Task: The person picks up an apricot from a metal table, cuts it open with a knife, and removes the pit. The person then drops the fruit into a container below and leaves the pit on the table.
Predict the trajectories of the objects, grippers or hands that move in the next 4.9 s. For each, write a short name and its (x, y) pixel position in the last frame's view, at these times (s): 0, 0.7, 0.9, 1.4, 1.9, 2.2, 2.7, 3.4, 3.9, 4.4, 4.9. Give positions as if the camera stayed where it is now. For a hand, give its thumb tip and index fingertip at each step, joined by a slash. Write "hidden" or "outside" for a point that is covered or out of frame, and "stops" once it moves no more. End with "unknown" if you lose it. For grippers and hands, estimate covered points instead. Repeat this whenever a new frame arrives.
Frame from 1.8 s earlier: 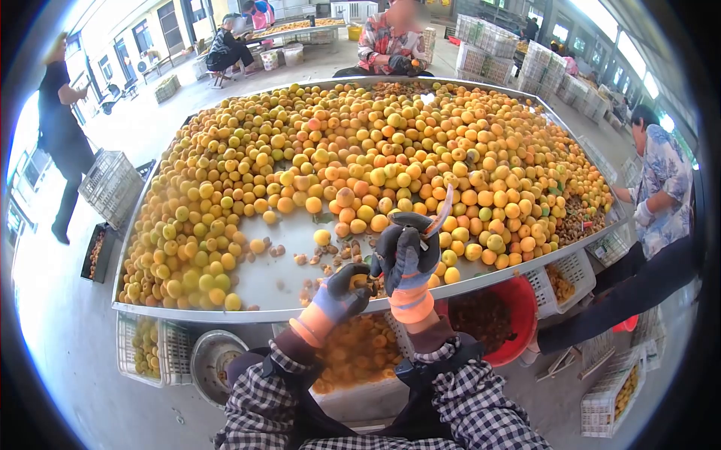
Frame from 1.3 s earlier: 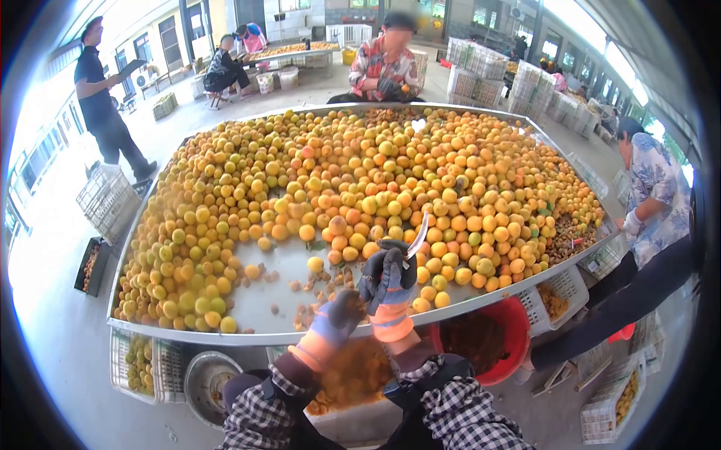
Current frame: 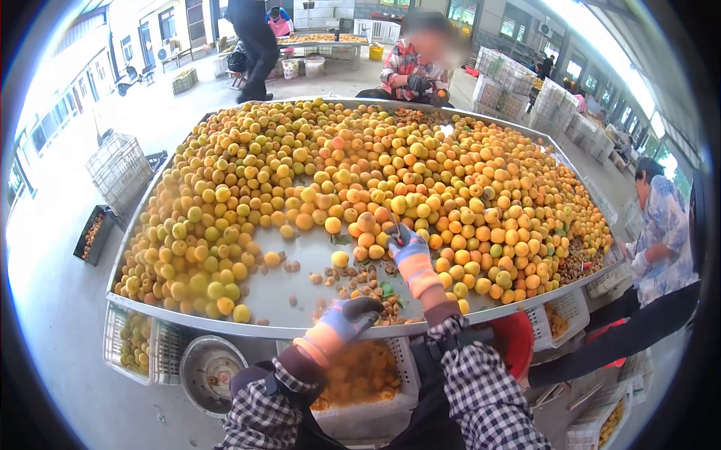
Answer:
curved knife with scoop end: (398, 233) (364, 234) (369, 246) (296, 179) (310, 205) (319, 222) (332, 241) hidden hidden (292, 202) (298, 229)
left hand: (377, 319)/(383, 307) (372, 314)/(377, 302) (372, 314)/(376, 302) (354, 306)/(360, 290) (343, 289)/(348, 273) (350, 290)/(352, 277) (349, 291)/(353, 279) (346, 293)/(349, 281) (346, 295)/(346, 288) (340, 311)/(337, 305) (298, 270)/(288, 248)
right hand: (388, 240)/(390, 233) (376, 242)/(365, 233) (387, 246)/(371, 242) (303, 184)/(295, 176) (304, 205)/(302, 202) (328, 227)/(320, 220) (349, 246)/(331, 238) (313, 205)/(312, 200) (284, 219)/(280, 210) (300, 218)/(293, 208) (299, 238)/(294, 234)

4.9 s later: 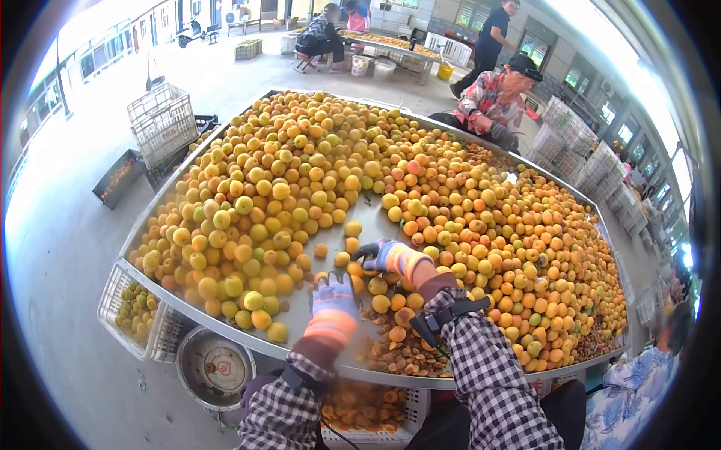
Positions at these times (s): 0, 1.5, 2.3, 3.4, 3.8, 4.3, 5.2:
curved knife with scoop end: (363, 256) (482, 388) (454, 374) (455, 386) (432, 347) (434, 340) hidden
orange apricot: hidden (440, 363) (446, 372) (455, 386) (424, 355) (430, 345) (439, 343)
left hand: (353, 303)/(349, 277) (441, 380)/(447, 345) (448, 387)/(454, 355) (457, 397)/(467, 376) (432, 363)/(440, 346) (436, 353)/(439, 338) (431, 340)/(441, 343)
right hand: (362, 268)/(355, 259) (485, 396)/(486, 382) (447, 394)/(452, 374) (450, 406)/(460, 388) (425, 381)/(432, 364) (426, 373)/(432, 359) (432, 367)/(449, 341)

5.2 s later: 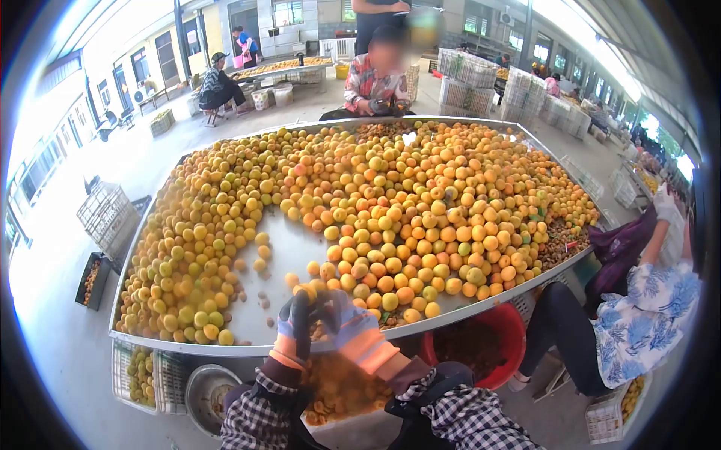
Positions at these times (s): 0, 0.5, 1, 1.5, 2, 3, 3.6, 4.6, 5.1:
curved knife with scoop end: hidden hidden (326, 298) (335, 318) (370, 270) (382, 258) (383, 256) (325, 285) (306, 308)
orange apricot: (314, 294) (310, 298) (310, 295) (292, 299) (329, 317) (332, 312) (304, 318) hidden hidden
orange apricot: hidden hidden hidden hidden (295, 311) (295, 311) hidden (302, 297) (287, 300)
left hand: (299, 291)/(322, 294) (312, 299)/(314, 296) (306, 303)/(311, 298) (290, 299)/(299, 285) (338, 322)/(340, 308) (336, 311)/(334, 303) (313, 321)/(311, 317) (309, 307)/(292, 280) (299, 313)/(288, 287)
right hand: (325, 318)/(330, 291) (323, 321)/(320, 301) (319, 314)/(316, 294) (332, 330)/(322, 308) (346, 271)/(343, 260) (370, 254)/(363, 254) (369, 256)/(364, 254) (316, 300)/(316, 291) (311, 325)/(311, 313)

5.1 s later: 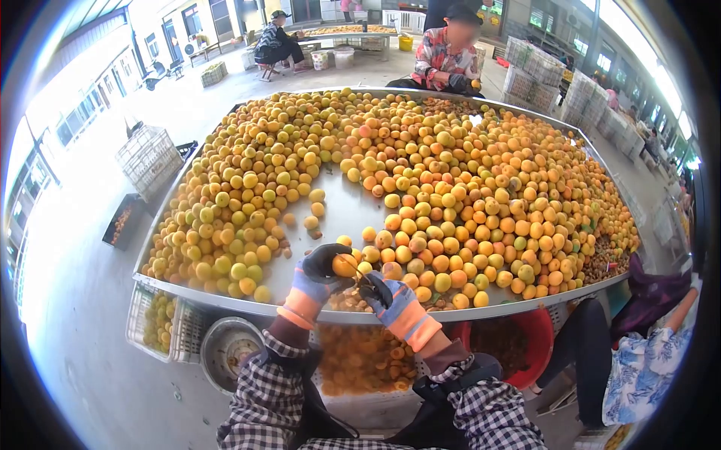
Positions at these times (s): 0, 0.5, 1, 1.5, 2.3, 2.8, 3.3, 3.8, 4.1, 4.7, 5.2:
curved knife with scoop end: (363, 277) (363, 279) hidden hidden hidden (377, 268) (371, 262) (393, 300) (455, 252) (448, 250) (442, 242)
orange apricot: (345, 265) (349, 271) (358, 268) (356, 268) (363, 264) (361, 262) (370, 261) (352, 264) (377, 281) (389, 292) (391, 291)
left hand: (355, 281)/(349, 252) (356, 287)/(351, 256) (364, 278)/(363, 255) (363, 281)/(359, 252) (357, 262)/(380, 263) (352, 257)/(379, 264) (365, 262)/(375, 264) (355, 270)/(364, 253) (385, 292)/(387, 271) (398, 303)/(400, 288) (402, 303)/(400, 291)
right hand: (365, 296)/(367, 283) (362, 300)/(362, 285) (367, 298)/(365, 287) (361, 298)/(359, 284) (361, 295)/(364, 278) (367, 289)/(382, 265) (367, 289)/(373, 259) (390, 314)/(382, 277) (426, 254)/(422, 246) (430, 243)/(420, 235) (426, 240)/(417, 236)

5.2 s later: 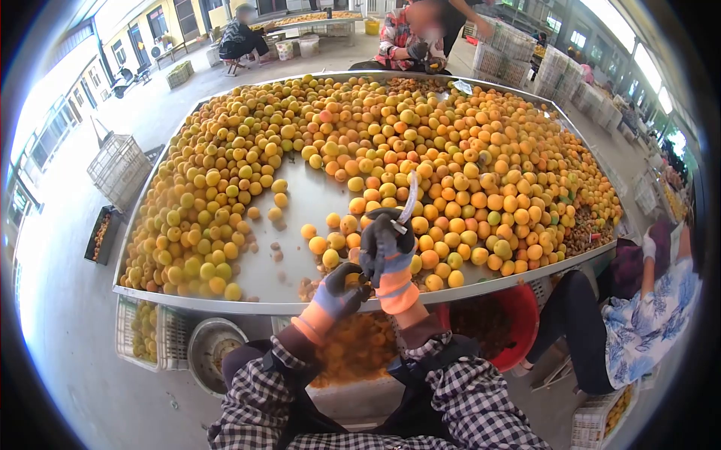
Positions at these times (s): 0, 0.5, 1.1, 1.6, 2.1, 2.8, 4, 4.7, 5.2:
curved knife with scoop end: (400, 223) (416, 227) (361, 224) (359, 231) (336, 255) (328, 255) (328, 255) (332, 251) (332, 257)
left hand: (366, 290)/(365, 277) (355, 270)/(354, 262) (325, 277)/(324, 263) (318, 261)/(313, 236) (328, 257)/(324, 235) (320, 256)/(324, 237) (315, 254)/(334, 248) (327, 258)/(331, 245) (318, 249)/(340, 257)
right hand: (382, 221)/(374, 218) (409, 214)/(395, 216) (350, 239)/(354, 233) (347, 243)/(349, 236) (337, 278)/(340, 260) (328, 282)/(326, 270) (324, 284)/(326, 271) (328, 282)/(327, 268) (324, 282)/(330, 265)

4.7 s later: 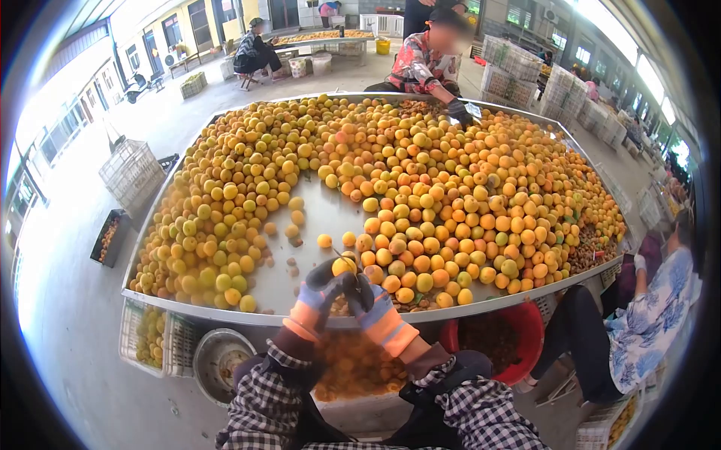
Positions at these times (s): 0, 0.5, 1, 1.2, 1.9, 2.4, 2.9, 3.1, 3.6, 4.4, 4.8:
curved knife with scoop end: (350, 268) (349, 273) (355, 276) (357, 277) (364, 280) (378, 267) (456, 240) (453, 242) (440, 245) (423, 255) (432, 245)
orange apricot: (344, 268) (343, 269) (349, 270) (350, 272) (345, 274) (354, 280) (375, 290) (377, 292) (376, 291) (366, 282) (348, 280)
left hand: (348, 274)/(350, 261) (339, 265)/(359, 273) (342, 264)/(357, 276) (342, 264)/(356, 273) (348, 277)/(352, 274) (359, 285)/(362, 274) (376, 292)/(378, 279) (380, 297)/(380, 282) (383, 300)/(381, 284) (367, 285)/(363, 276) (345, 265)/(350, 267)
right hand: (346, 297)/(346, 283) (341, 297)/(347, 281) (345, 301)/(347, 276) (346, 295)/(350, 269) (355, 296)/(354, 269) (362, 284)/(361, 266) (443, 232)/(433, 226) (437, 233)/(430, 225) (420, 241)/(415, 233) (415, 241)/(403, 253) (421, 231)/(411, 238)

